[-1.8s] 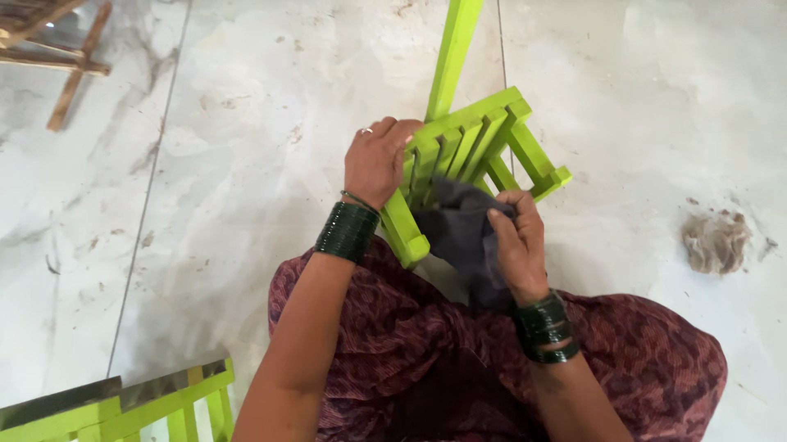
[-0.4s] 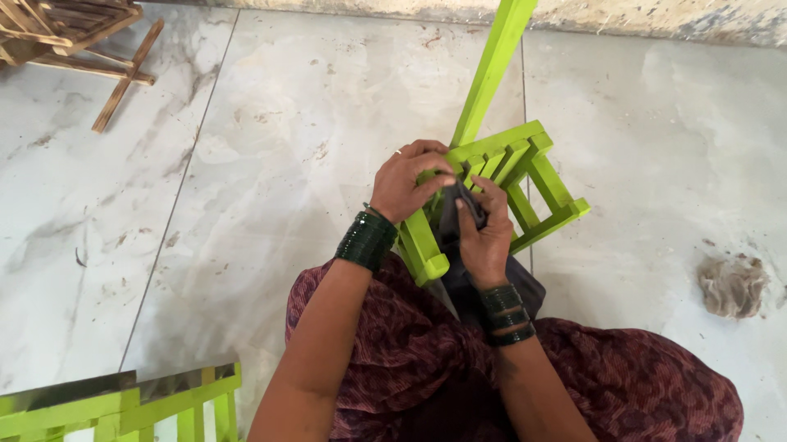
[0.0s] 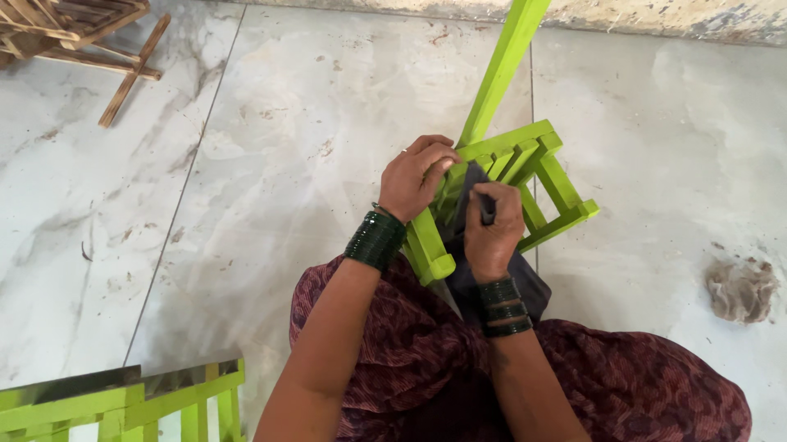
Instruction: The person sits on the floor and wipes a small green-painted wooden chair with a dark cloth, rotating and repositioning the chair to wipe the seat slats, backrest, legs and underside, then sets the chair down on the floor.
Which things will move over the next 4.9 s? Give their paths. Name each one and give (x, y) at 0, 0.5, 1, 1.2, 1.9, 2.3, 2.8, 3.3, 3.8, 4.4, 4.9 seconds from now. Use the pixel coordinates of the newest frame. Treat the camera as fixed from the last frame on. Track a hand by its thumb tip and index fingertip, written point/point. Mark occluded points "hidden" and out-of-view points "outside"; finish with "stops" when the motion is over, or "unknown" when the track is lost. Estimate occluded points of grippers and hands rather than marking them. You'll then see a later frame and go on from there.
small green slatted wooden chair: (499, 172) (497, 179) (489, 186) (487, 186) (487, 186) (482, 186) (477, 184) (494, 175) stops
dark grey cloth: (480, 243) (493, 252) (489, 262) (486, 263) (487, 263) (492, 277) (491, 234) (492, 248) (491, 248) (488, 250) (472, 247)
left hand: (448, 160)/(453, 160) (437, 173)/(444, 157) (438, 162)/(440, 162) (436, 164)/(441, 159) (444, 169)/(439, 157) (441, 166)/(441, 152) (439, 165)/(460, 152) (470, 158)/(462, 143) (457, 155)/(448, 151) (463, 154)/(455, 150) (467, 163)/(463, 158)
right hand: (470, 195)/(479, 188) (448, 192)/(461, 180) (443, 215)/(444, 191) (439, 217)/(442, 194) (439, 219)/(449, 201) (434, 243)/(451, 212) (512, 214)/(517, 188) (461, 201)/(468, 170) (456, 199)/(474, 192) (475, 214)/(478, 187) (481, 202)/(481, 189)

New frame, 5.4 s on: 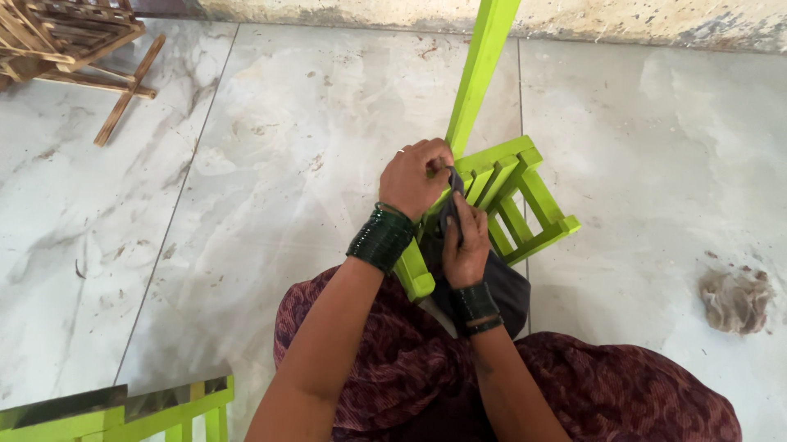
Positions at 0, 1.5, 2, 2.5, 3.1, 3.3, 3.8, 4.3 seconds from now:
small green slatted wooden chair: (478, 190) (472, 192) (460, 193) (459, 196) (464, 200) stops
left hand: (447, 170)/(448, 165) (453, 157)/(446, 159) (459, 163)/(470, 132) (460, 172)/(489, 145) (465, 167)/(466, 162) (463, 166)/(462, 160) stops
right hand: (454, 218)/(459, 191) (495, 255)/(489, 233) (484, 200)/(474, 180) (481, 193)/(480, 185) (472, 195)/(485, 180) (471, 193)/(478, 181) stops

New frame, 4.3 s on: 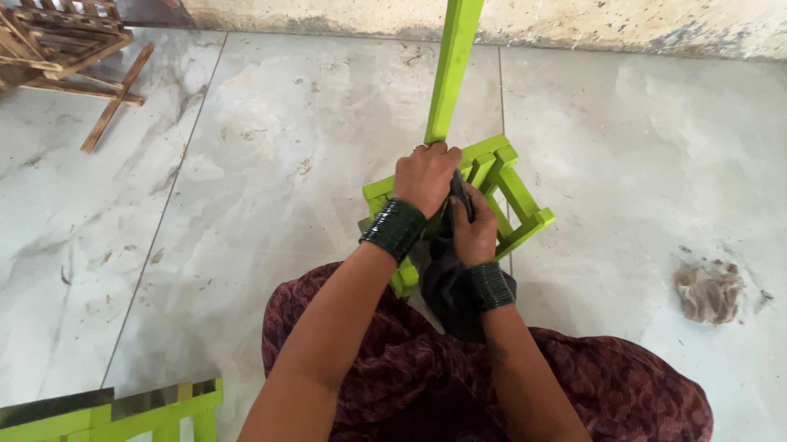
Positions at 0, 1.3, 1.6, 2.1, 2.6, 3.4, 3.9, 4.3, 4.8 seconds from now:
dark grey cloth: (449, 268) (447, 266) (448, 273) (448, 287) (460, 250) (459, 260) (454, 268) (454, 275) (451, 284)
left hand: (443, 169)/(449, 164) (443, 165)/(447, 162) (450, 169)/(450, 169) (440, 176)/(454, 164) (456, 170)/(491, 128) (465, 154)/(465, 148) (463, 159)/(461, 161) (462, 162)/(461, 163) (452, 171)/(458, 167)
right hand: (454, 198)/(459, 185) (454, 199)/(456, 184) (460, 206)/(460, 189) (472, 260)/(470, 250) (499, 178)/(501, 167) (484, 183)/(493, 174) (478, 204)/(475, 182) (473, 216)/(470, 179) (472, 248)/(474, 234)

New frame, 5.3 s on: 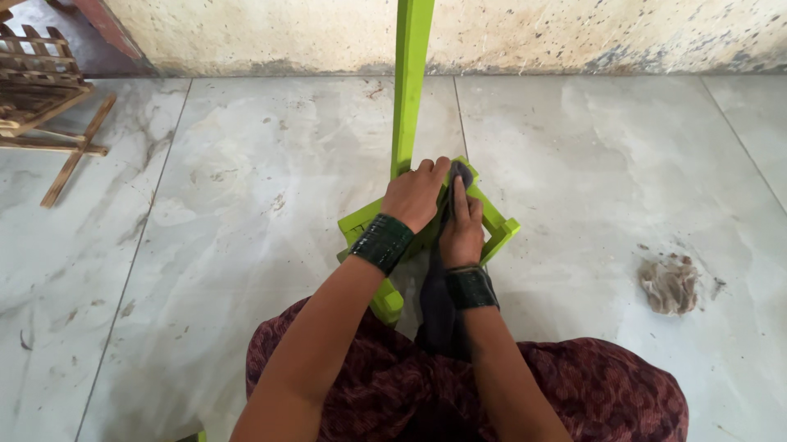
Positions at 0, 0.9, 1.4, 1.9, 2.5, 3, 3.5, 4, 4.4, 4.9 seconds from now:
small green slatted wooden chair: (430, 231) (430, 225) (436, 221) (439, 218) (439, 219) (445, 219) (446, 219) (448, 216) (442, 224) (437, 222)
dark grey cloth: (438, 280) (427, 278) (417, 272) (423, 292) (451, 289) (432, 295) (435, 295) (435, 286) (449, 310) (434, 267)
left hand: (429, 188)/(442, 164) (385, 200)/(392, 179) (382, 202)/(397, 203) (366, 197)/(395, 215) (362, 192)/(401, 205) (359, 193)/(396, 206) (365, 194)/(402, 207) (367, 193)/(405, 205) (362, 195)/(397, 207) (357, 195)/(391, 207)
right hand: (457, 215)/(460, 178) (428, 224)/(412, 187) (411, 244)/(397, 214) (386, 251)/(378, 225) (468, 258)/(459, 238) (417, 248)/(391, 228) (419, 254)/(396, 241) (416, 241)/(392, 231) (472, 288)/(452, 263) (461, 226)/(484, 204)

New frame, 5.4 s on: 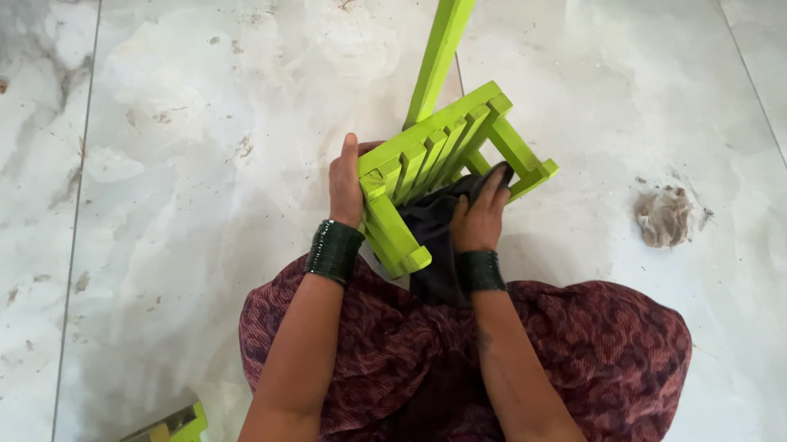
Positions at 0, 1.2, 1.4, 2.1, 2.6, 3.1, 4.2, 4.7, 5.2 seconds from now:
small green slatted wooden chair: (439, 157) (447, 168) (445, 168) (445, 169) (447, 170) (445, 169) (445, 172) (434, 169) (435, 163)
dark grey cloth: (438, 228) (459, 232) (461, 222) (565, 249) (483, 249) (495, 252) (461, 232) (467, 262) (459, 262)
left hand: (350, 136)/(388, 144) (408, 191)/(402, 158) (406, 197)/(399, 164) (404, 201)/(407, 154) (409, 201)/(409, 161) (406, 203)/(407, 162) (400, 205)/(402, 166) (381, 196)/(386, 160) (380, 221)/(341, 162)
right hand: (461, 200)/(504, 169) (474, 224)/(503, 181) (484, 203)/(517, 159) (677, 231)/(673, 209) (505, 255)/(515, 253) (529, 234)/(516, 227) (453, 232)/(475, 201) (494, 228)/(512, 206) (482, 202)/(502, 197)

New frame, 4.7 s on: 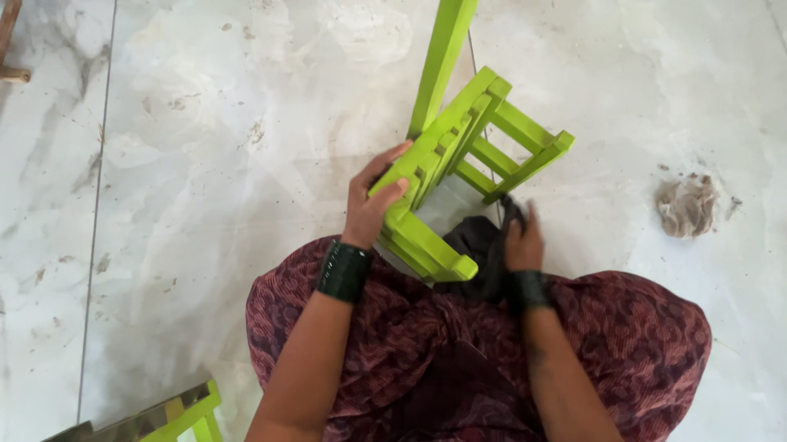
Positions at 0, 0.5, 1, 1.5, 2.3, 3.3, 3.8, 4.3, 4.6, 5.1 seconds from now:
small green slatted wooden chair: (453, 155) (455, 149) (439, 133) (429, 127) (433, 125) (441, 130) (438, 128) (441, 129) (445, 125) (451, 124)
dark grey cloth: (480, 250) (472, 250) (463, 253) (466, 253) (440, 248) (419, 245) (432, 248) (437, 243) (424, 246) (422, 206)
left hand: (399, 182)/(404, 146) (400, 206)/(360, 147) (406, 204)/(342, 139) (372, 159)/(327, 117) (372, 155)/(334, 114) (375, 167)/(342, 124) (372, 162)/(343, 119) (372, 155)/(345, 114) (377, 152)/(350, 110) (381, 163)/(353, 120)
right hand: (508, 217)/(526, 195) (497, 190)/(516, 185) (467, 236)/(497, 210) (417, 252)/(416, 225) (382, 213)/(368, 189) (413, 186)/(388, 164) (409, 244)/(391, 231) (374, 197)/(352, 183) (404, 213)/(384, 191) (392, 145)/(362, 132)

